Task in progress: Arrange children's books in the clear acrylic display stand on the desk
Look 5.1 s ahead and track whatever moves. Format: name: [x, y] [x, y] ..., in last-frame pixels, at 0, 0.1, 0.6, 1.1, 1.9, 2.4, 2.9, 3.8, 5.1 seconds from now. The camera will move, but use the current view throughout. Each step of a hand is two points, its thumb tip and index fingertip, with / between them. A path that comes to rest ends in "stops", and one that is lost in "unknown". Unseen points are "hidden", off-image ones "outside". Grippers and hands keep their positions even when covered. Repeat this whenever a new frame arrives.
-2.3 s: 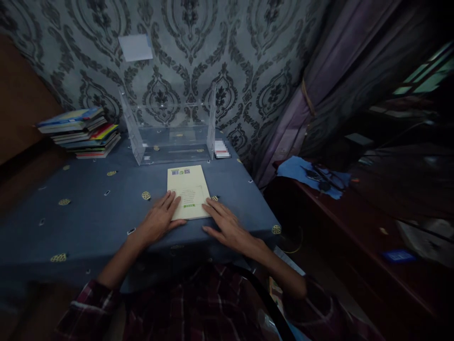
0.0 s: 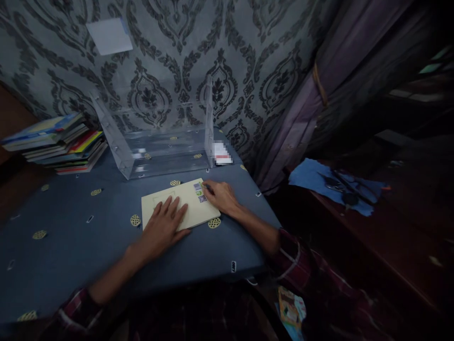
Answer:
cream and green children's book: [180, 205] [180, 204] [175, 193] [174, 193] [175, 193] [175, 194] [175, 195] [176, 206] [177, 205]
left hand: [188, 230]/[187, 206] [187, 227]/[189, 206] [179, 208]/[186, 195] [193, 204]/[192, 191] [191, 200]/[192, 194] [192, 203]/[193, 195] [157, 184]/[157, 183] [168, 210]/[166, 209] [162, 207]/[162, 198]
right hand: [204, 189]/[201, 185] [205, 188]/[201, 185] [207, 184]/[200, 180] [207, 179]/[201, 177] [204, 181]/[200, 187] [203, 184]/[200, 191] [201, 188]/[204, 197] [201, 190]/[196, 187] [192, 205]/[190, 207]

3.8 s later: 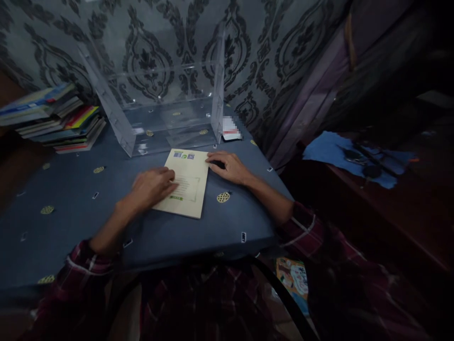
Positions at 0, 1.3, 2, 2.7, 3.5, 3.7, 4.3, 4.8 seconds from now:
cream and green children's book: [183, 182] [184, 181] [189, 193] [192, 194] [188, 212] [184, 218] [187, 198] [184, 163]
left hand: [175, 186]/[172, 186] [168, 183]/[168, 175] [169, 184]/[170, 188] [163, 177]/[167, 173] [163, 244]/[175, 204] [167, 256]/[179, 208] [165, 199]/[172, 186] [162, 139]/[152, 152]
right hand: [209, 165]/[203, 163] [200, 180]/[198, 183] [200, 182]/[191, 178] [210, 186]/[203, 185] [209, 250]/[201, 212] [215, 246]/[199, 226] [218, 216]/[205, 203] [224, 149]/[216, 165]

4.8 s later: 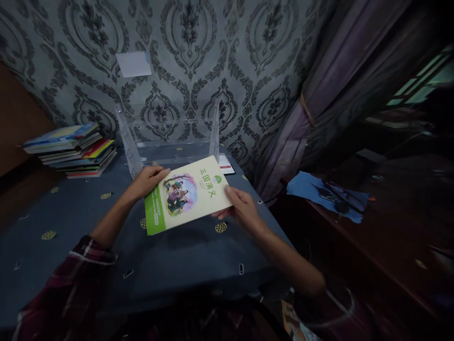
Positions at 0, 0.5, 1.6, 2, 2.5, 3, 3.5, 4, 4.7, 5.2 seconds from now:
cream and green children's book: [188, 194] [181, 208] [182, 205] [181, 205] [180, 206] [180, 206] [181, 206] [180, 204] [177, 208] [178, 209]
left hand: [171, 173]/[161, 183] [168, 194]/[167, 195] [201, 222]/[200, 203] [200, 220]/[200, 203] [206, 216]/[204, 209] [206, 213]/[204, 211] [205, 211]/[205, 212] [202, 219]/[203, 208] [187, 222]/[190, 215] [165, 252]/[172, 222]
right hand: [221, 186]/[214, 198] [209, 198]/[207, 196] [206, 188]/[198, 186] [210, 191]/[203, 192] [219, 201]/[211, 201] [218, 198]/[210, 197] [219, 195]/[211, 197] [211, 215]/[207, 211] [211, 204]/[206, 201] [211, 204]/[204, 201]

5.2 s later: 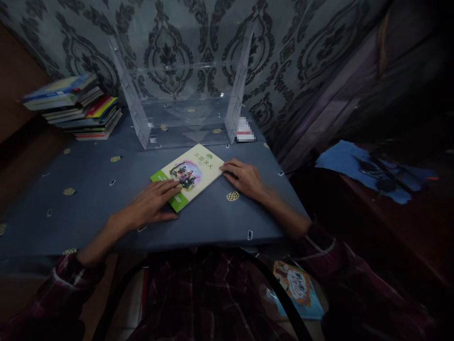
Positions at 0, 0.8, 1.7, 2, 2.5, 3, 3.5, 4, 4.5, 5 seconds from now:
left hand: [176, 214]/[182, 189] [176, 203]/[182, 195] [172, 180]/[174, 171] [170, 192]/[166, 190] [183, 203]/[179, 187] [185, 184]/[182, 177] [210, 160]/[209, 149] [212, 159]/[212, 149] [205, 159]/[206, 150] [181, 157]/[182, 150]
right hand: [224, 173]/[217, 170] [192, 200]/[185, 198] [181, 220]/[173, 215] [198, 221]/[197, 220] [214, 202]/[214, 207] [212, 201]/[214, 205] [213, 202]/[214, 205] [219, 199]/[219, 206] [221, 196]/[220, 204] [190, 165]/[185, 155]

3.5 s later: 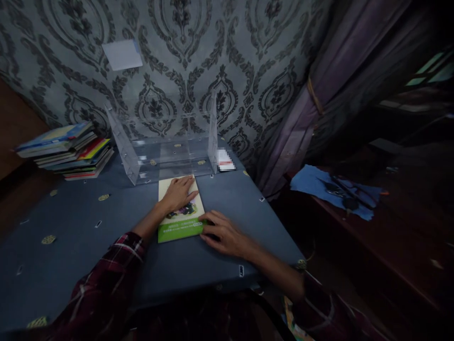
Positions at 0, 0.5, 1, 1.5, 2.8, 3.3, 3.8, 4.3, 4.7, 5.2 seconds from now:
cream and green children's book: [180, 207] [181, 209] [182, 208] [182, 207] [181, 205] [182, 207] [171, 213] [164, 216] stops
left hand: [196, 191]/[195, 180] [198, 190]/[197, 180] [192, 190]/[193, 181] [169, 190]/[170, 183] [200, 238]/[210, 228] [175, 203]/[175, 194] [163, 205]/[164, 197] [190, 202]/[181, 195] [188, 198]/[182, 195] [188, 195]/[182, 197]
right hand: [201, 236]/[202, 239] [206, 233]/[206, 240] [207, 230]/[207, 237] [177, 199]/[172, 189] [193, 188]/[189, 180] [194, 191]/[189, 185] [189, 207]/[186, 200] [200, 189]/[196, 182] [202, 187]/[198, 179] [201, 188]/[197, 178]

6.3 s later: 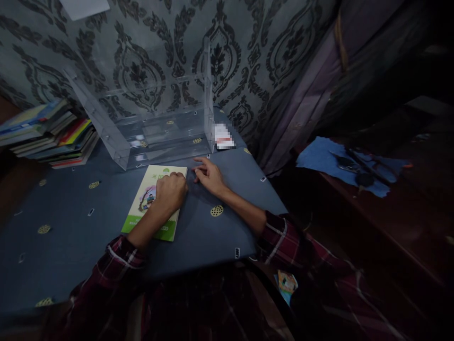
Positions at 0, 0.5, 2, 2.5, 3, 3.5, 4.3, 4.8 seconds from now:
cream and green children's book: [157, 201] [157, 201] [158, 200] [158, 195] [158, 190] [157, 191] [158, 193] [163, 192]
left hand: [182, 182]/[178, 181] [180, 179]/[177, 182] [171, 238]/[178, 205] [178, 226]/[180, 200] [179, 219]/[180, 202] [175, 215]/[178, 207] [156, 190]/[156, 178] [152, 179]/[149, 169]
right hand: [195, 170]/[190, 160] [195, 170]/[190, 160] [191, 173]/[181, 163] [187, 172]/[176, 164] [186, 180]/[174, 173] [184, 197]/[171, 195] [173, 221]/[166, 198] [166, 179]/[168, 164]

